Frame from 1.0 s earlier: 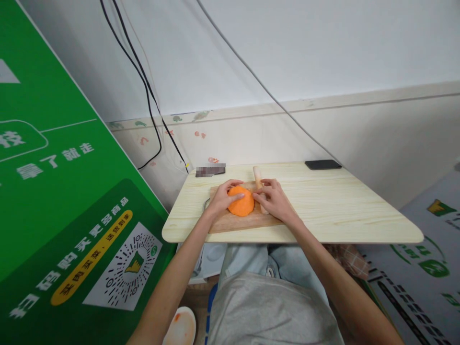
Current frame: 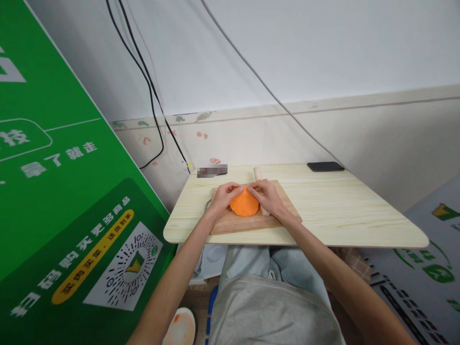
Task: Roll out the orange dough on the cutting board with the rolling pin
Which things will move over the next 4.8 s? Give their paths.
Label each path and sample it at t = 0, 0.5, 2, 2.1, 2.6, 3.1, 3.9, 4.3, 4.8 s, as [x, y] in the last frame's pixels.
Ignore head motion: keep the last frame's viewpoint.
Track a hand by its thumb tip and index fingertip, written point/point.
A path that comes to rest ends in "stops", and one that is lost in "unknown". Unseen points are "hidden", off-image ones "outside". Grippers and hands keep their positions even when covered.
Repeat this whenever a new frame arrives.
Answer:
flat orange dough disc: [244, 202] [245, 205] [246, 190] [247, 195] [246, 192] [248, 202] stops
left hand: [244, 189]/[243, 189] [245, 190]/[244, 192] [239, 183]/[238, 181] [240, 184]/[240, 183] [242, 185]/[240, 183] [246, 191]/[247, 189] stops
right hand: [248, 187]/[248, 191] [247, 189]/[248, 194] [257, 182]/[257, 176] [254, 183]/[254, 177] [255, 185]/[254, 182] [250, 187]/[248, 186] [249, 188]/[247, 189] stops

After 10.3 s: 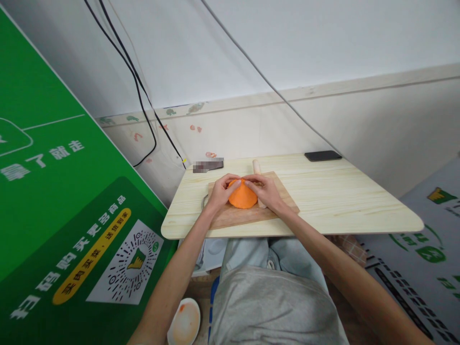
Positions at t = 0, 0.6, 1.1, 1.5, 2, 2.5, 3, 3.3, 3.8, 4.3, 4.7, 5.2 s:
flat orange dough disc: [243, 195] [241, 189] [243, 188] [242, 188] [238, 181] [243, 181] [241, 181] [243, 178] [241, 177] [242, 181] [242, 185] [242, 189]
left hand: [242, 181]/[241, 179] [235, 177]/[234, 179] [234, 175]/[235, 180] [234, 175]/[234, 180] [226, 171]/[224, 174] [231, 173]/[232, 177] [231, 173]/[230, 176] [235, 176]/[232, 180] [233, 174]/[232, 177] [235, 176]/[234, 177] [238, 180]/[237, 182] [240, 181]/[237, 184]
right hand: [245, 181]/[241, 179] [244, 180]/[242, 176] [248, 176]/[247, 174] [247, 177]/[247, 176] [250, 176]/[250, 167] [255, 171]/[254, 168] [254, 173]/[254, 170] [256, 171]/[256, 166] [251, 174]/[253, 173] [248, 179]/[248, 179] [248, 179]/[247, 180] [247, 180]/[246, 183]

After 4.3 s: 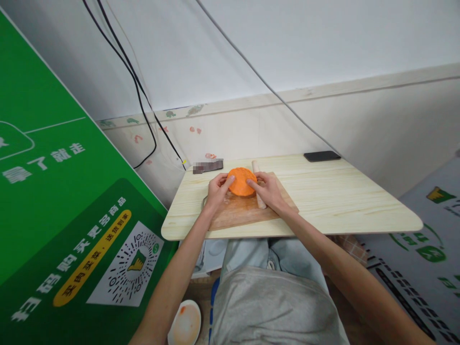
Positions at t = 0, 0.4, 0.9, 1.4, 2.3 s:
flat orange dough disc: [241, 182] [242, 186] [241, 189] [244, 190] [246, 192]
left hand: [234, 176]/[234, 178] [238, 181]/[236, 183] [239, 182]/[237, 185] [242, 182]/[240, 185] [243, 184]/[241, 187]

